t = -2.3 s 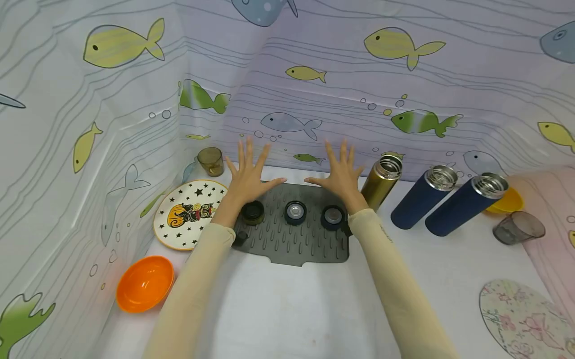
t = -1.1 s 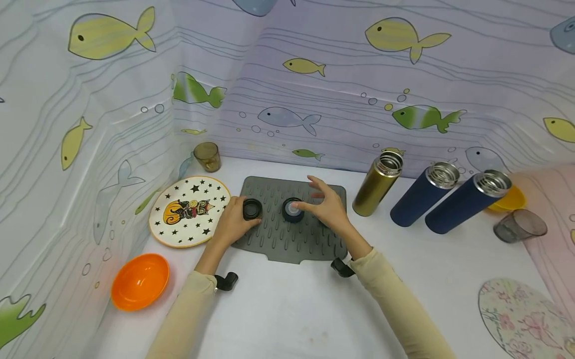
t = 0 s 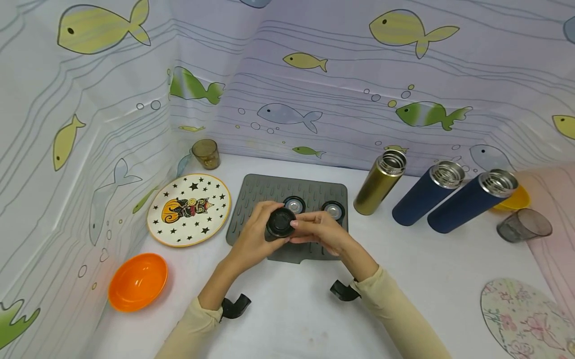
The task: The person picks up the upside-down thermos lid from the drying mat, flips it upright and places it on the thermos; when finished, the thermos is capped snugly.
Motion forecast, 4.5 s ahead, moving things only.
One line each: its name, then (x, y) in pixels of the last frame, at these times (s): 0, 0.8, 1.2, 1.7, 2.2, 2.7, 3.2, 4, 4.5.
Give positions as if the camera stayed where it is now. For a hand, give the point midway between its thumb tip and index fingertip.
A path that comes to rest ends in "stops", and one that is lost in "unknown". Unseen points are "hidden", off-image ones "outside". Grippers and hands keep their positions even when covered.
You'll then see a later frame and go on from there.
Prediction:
gold thermos lid: (281, 223) (289, 214) (288, 217) (299, 207) (333, 163) (361, 158) (383, 179) (398, 187) (398, 188)
gold thermos: (379, 182) (379, 182) (379, 182) (379, 182) (379, 182) (384, 188) (383, 210) stops
left hand: (280, 223) (274, 216) (284, 218) (300, 208) (334, 163) (362, 158) (382, 179) (397, 188) (397, 186)
right hand: (284, 225) (292, 221) (295, 223) (313, 208) (380, 179) (380, 177) (379, 198) stops

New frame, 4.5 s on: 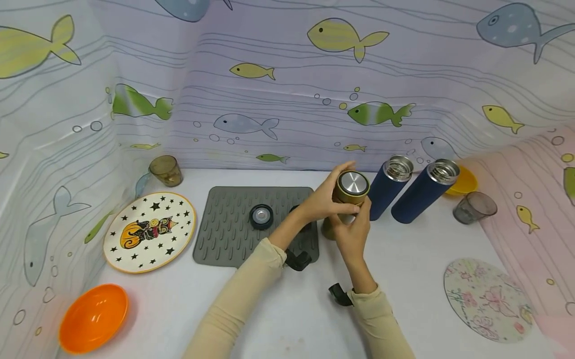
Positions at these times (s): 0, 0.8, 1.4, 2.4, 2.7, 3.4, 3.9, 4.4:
gold thermos lid: (352, 186) (351, 186) (352, 186) (351, 186) (351, 187) (351, 187) (355, 170) (345, 152)
gold thermos: (341, 212) (341, 212) (341, 213) (341, 213) (340, 212) (340, 212) (343, 195) (334, 179)
left hand: (352, 185) (353, 183) (351, 183) (350, 182) (350, 180) (353, 185) (316, 184) (256, 212)
right hand: (339, 200) (339, 201) (338, 201) (338, 201) (338, 200) (340, 201) (339, 183) (331, 166)

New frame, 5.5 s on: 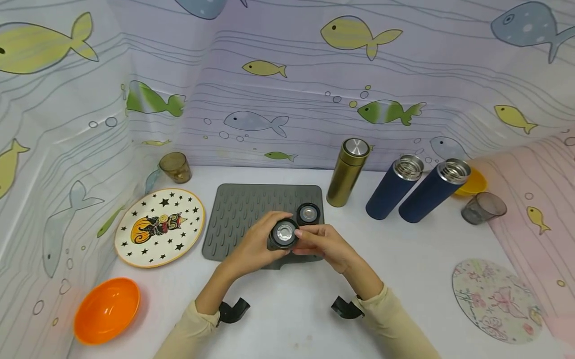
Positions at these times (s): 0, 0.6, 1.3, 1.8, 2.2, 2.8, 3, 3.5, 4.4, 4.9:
blue lid with dark top: (284, 234) (293, 224) (293, 234) (303, 225) (333, 196) (348, 183) (349, 179) (361, 182) (369, 189) (368, 189)
blue thermos: (393, 188) (393, 188) (393, 188) (393, 188) (393, 188) (389, 190) (373, 200) (355, 214) stops
left hand: (286, 235) (276, 225) (286, 234) (307, 228) (334, 198) (350, 183) (350, 179) (362, 182) (366, 187) (367, 188)
right hand: (288, 235) (294, 230) (299, 239) (318, 223) (398, 182) (385, 177) (368, 185) (352, 198) stops

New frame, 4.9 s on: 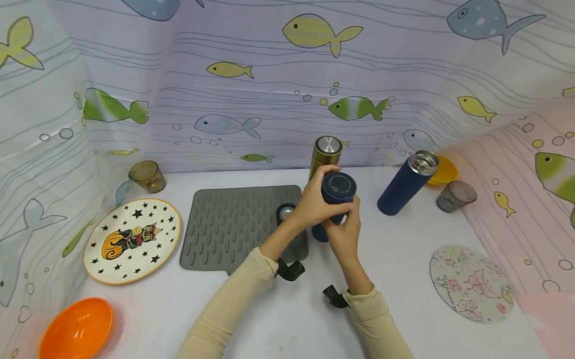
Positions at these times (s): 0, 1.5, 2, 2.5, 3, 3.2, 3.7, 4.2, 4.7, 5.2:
blue lid with dark top: (339, 187) (323, 196) (320, 196) (321, 198) (327, 195) (330, 200) (336, 197) (371, 150) stops
blue lid with silver top: (286, 213) (286, 213) (286, 213) (286, 213) (286, 213) (286, 213) (286, 213) (284, 217) (286, 215) (281, 228)
blue thermos: (330, 215) (322, 220) (321, 221) (321, 221) (323, 221) (324, 221) (326, 218) (357, 176) stops
left hand: (340, 185) (325, 188) (324, 188) (322, 192) (327, 196) (329, 201) (327, 200) (279, 216) (284, 216) (282, 229)
right hand: (327, 201) (316, 204) (315, 203) (315, 204) (320, 205) (320, 207) (324, 206) (356, 160) (364, 165) (305, 221)

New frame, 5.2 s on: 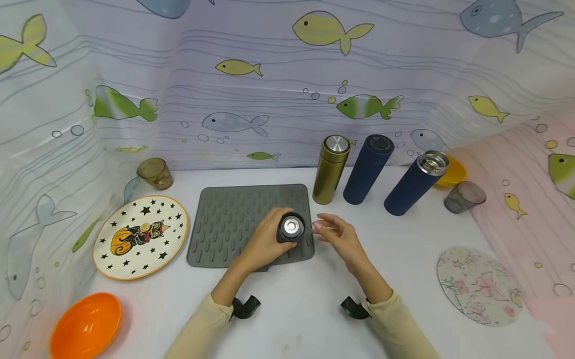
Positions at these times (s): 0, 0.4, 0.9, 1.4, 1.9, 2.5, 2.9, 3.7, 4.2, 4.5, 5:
blue lid with silver top: (291, 227) (290, 239) (296, 237) (297, 241) (294, 248) (320, 212) (332, 200) (339, 204) (350, 205) (361, 199) (363, 199)
blue thermos: (414, 183) (414, 183) (414, 183) (414, 183) (414, 183) (414, 183) (416, 184) (361, 213) (343, 221) stops
left hand: (289, 228) (289, 240) (285, 237) (283, 238) (296, 247) (316, 211) (326, 195) (332, 198) (343, 198) (353, 194) (353, 196)
right hand: (312, 220) (295, 237) (300, 240) (300, 247) (301, 254) (401, 189) (423, 168) (355, 202) (338, 206) stops

